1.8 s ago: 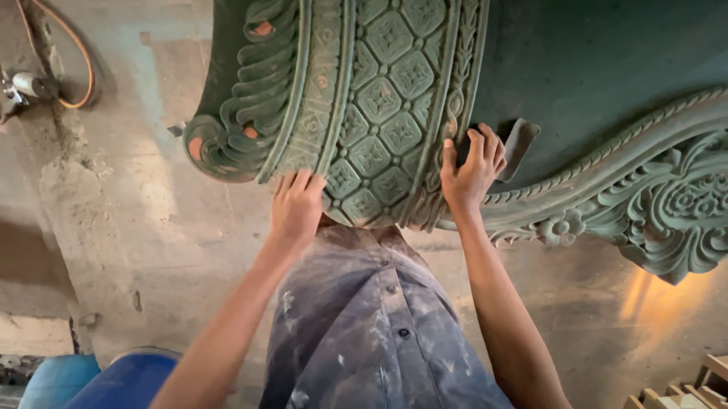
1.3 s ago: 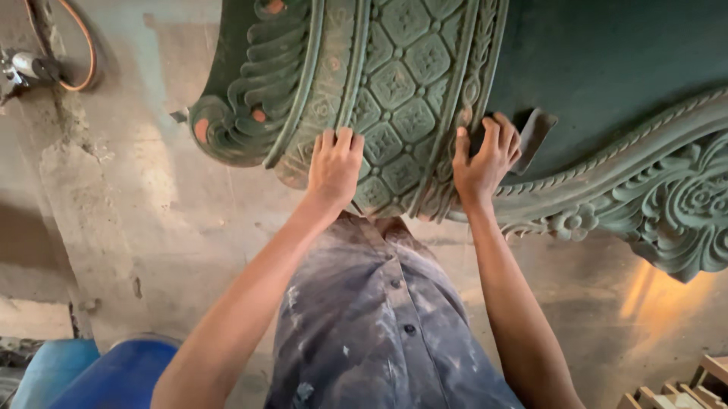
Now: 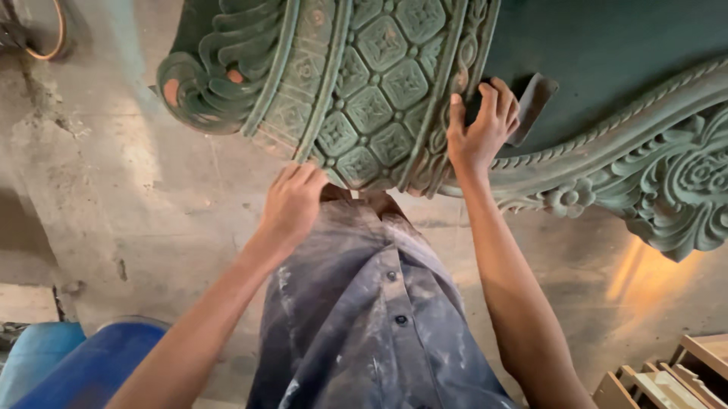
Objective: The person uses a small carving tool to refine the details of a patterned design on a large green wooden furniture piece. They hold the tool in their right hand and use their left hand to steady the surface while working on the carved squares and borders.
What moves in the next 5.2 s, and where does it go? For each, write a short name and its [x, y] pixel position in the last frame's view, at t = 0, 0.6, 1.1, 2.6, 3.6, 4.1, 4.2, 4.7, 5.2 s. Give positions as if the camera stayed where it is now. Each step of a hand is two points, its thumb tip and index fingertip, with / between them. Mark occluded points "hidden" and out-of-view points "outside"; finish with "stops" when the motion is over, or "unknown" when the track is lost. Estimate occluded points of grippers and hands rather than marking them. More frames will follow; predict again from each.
small dark carving tool: hidden hidden hidden [299, 158] [302, 123] [298, 119] [293, 116] [307, 106] [307, 106]
left hand: [316, 188]/[321, 184] [320, 178]/[329, 164] [303, 187]/[305, 178] [290, 168]/[287, 160] [265, 137]/[274, 131] [264, 106]/[270, 101] [268, 91]/[275, 87] [280, 98]/[288, 93] [279, 90]/[292, 83]
right hand: [457, 99]/[481, 86] [454, 95]/[479, 83] [457, 96]/[482, 83] [304, 162]/[310, 156] [300, 123]/[305, 119] [296, 122]/[299, 121] [287, 125]/[292, 123] [297, 110]/[303, 112] [291, 114]/[301, 114]

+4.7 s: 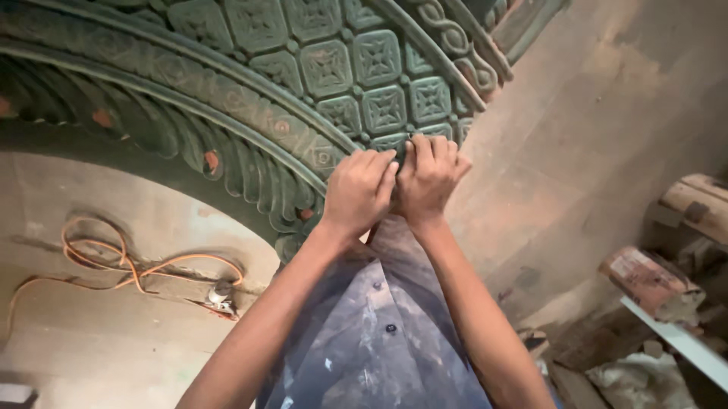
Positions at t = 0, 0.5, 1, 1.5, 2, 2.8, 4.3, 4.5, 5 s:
small dark carving tool: [408, 139] [408, 138] [402, 139] [408, 157] [402, 131] hidden hidden [407, 124] hidden
left hand: [395, 168]/[393, 157] [387, 164]/[387, 149] [385, 165]/[386, 152] [382, 159]/[382, 145] [383, 158]/[383, 144] [384, 151]/[382, 135] [374, 149]/[372, 135] [372, 151]/[371, 137] [371, 143]/[369, 129]
right hand: [407, 151]/[412, 146] [408, 156]/[412, 148] [400, 146]/[404, 140] [411, 156]/[410, 150] [410, 134]/[409, 126] [405, 116]/[403, 109] [405, 111]/[404, 102] [411, 127]/[411, 120] [399, 69]/[401, 62]

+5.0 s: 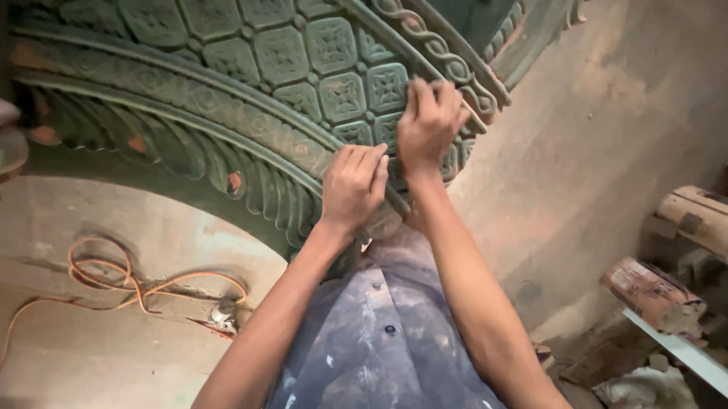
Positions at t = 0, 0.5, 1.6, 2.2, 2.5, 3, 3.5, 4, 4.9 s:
small dark carving tool: hidden hidden [406, 61] [438, 132] [443, 134] [413, 106] [451, 132] [454, 125] hidden
left hand: [385, 161]/[383, 148] [386, 165]/[386, 153] [383, 167]/[382, 155] [399, 160]/[404, 122] [400, 184]/[412, 150] [410, 194]/[413, 155] [409, 171]/[412, 144] [412, 171]/[414, 144] [418, 167]/[419, 138]
right hand: [411, 93]/[413, 87] [414, 90]/[416, 86] [411, 72]/[408, 58] [439, 140]/[437, 131] [443, 140]/[444, 132] [416, 112]/[412, 106] [449, 139]/[449, 133] [454, 129]/[454, 124] [452, 118]/[452, 110]

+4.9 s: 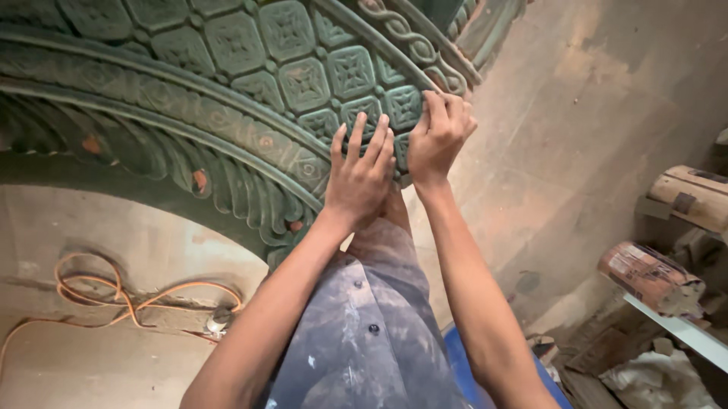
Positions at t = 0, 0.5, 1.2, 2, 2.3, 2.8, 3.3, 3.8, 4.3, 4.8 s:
small dark carving tool: hidden hidden hidden [434, 150] [438, 144] [444, 134] [426, 124] [435, 113] [439, 155] [431, 151]
left hand: [393, 155]/[392, 125] [390, 160]/[388, 131] [393, 160]/[391, 130] [387, 159]/[385, 128] [393, 153]/[391, 123] [394, 147]/[393, 114] [394, 144]/[393, 110] [373, 144]/[355, 118] [378, 143]/[359, 117] [380, 140]/[362, 115]
right hand: [426, 102]/[425, 93] [430, 103]/[428, 100] [435, 149]/[432, 148] [437, 153]/[437, 152] [440, 184]/[436, 182] [456, 140]/[448, 137] [436, 124]/[426, 116] [445, 116]/[437, 113] [441, 156]/[440, 155] [442, 154]/[438, 150]

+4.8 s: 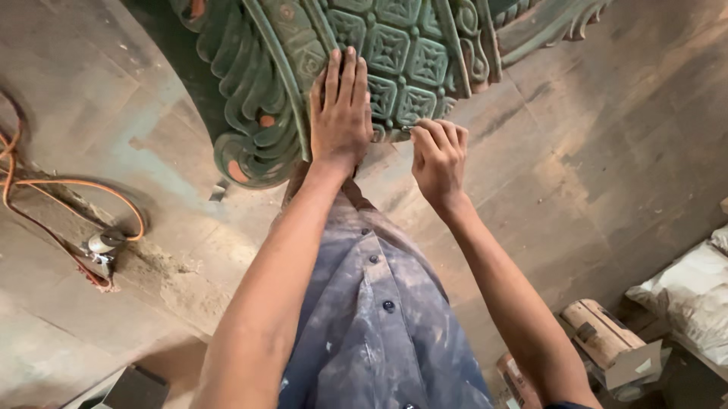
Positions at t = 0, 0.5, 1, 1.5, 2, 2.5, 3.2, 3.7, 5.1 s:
small dark carving tool: [408, 128] [410, 122] [406, 126] [420, 127] [433, 128] [447, 129] [442, 89] hidden [381, 112]
left hand: [365, 96]/[360, 60] [367, 96]/[361, 59] [368, 93]/[362, 56] [367, 96]/[362, 57] [367, 93]/[361, 56] [365, 95]/[357, 55] [367, 93]/[361, 54] [375, 91]/[371, 51] [333, 100]/[312, 66]
right hand: [417, 137]/[415, 130] [419, 137]/[416, 121] [405, 141]/[406, 130] [408, 136]/[405, 130] [421, 134]/[419, 130] [451, 137]/[449, 134] [448, 95]/[448, 93] [457, 105]/[456, 106] [394, 121]/[382, 104]

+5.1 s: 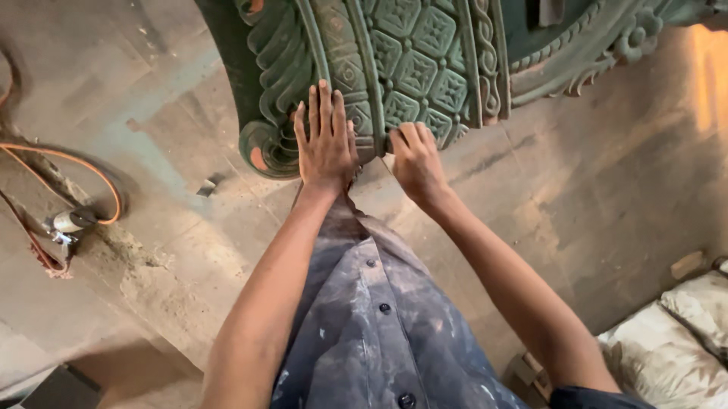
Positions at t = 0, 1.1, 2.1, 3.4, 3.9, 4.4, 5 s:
small dark carving tool: [390, 141] [394, 143] [391, 93] [398, 89] [388, 84] [479, 67] [511, 68]
left hand: [348, 124]/[335, 91] [350, 118]/[335, 84] [354, 117]/[337, 83] [354, 124]/[351, 103] [388, 134]/[375, 100] [425, 63]/[392, 32] [447, 118]/[426, 83]
right hand: [400, 150]/[392, 134] [407, 138]/[397, 130] [392, 92]/[390, 89] [398, 95]/[392, 78] [391, 94]/[386, 77] [467, 71]/[468, 60] [498, 71]/[501, 63]

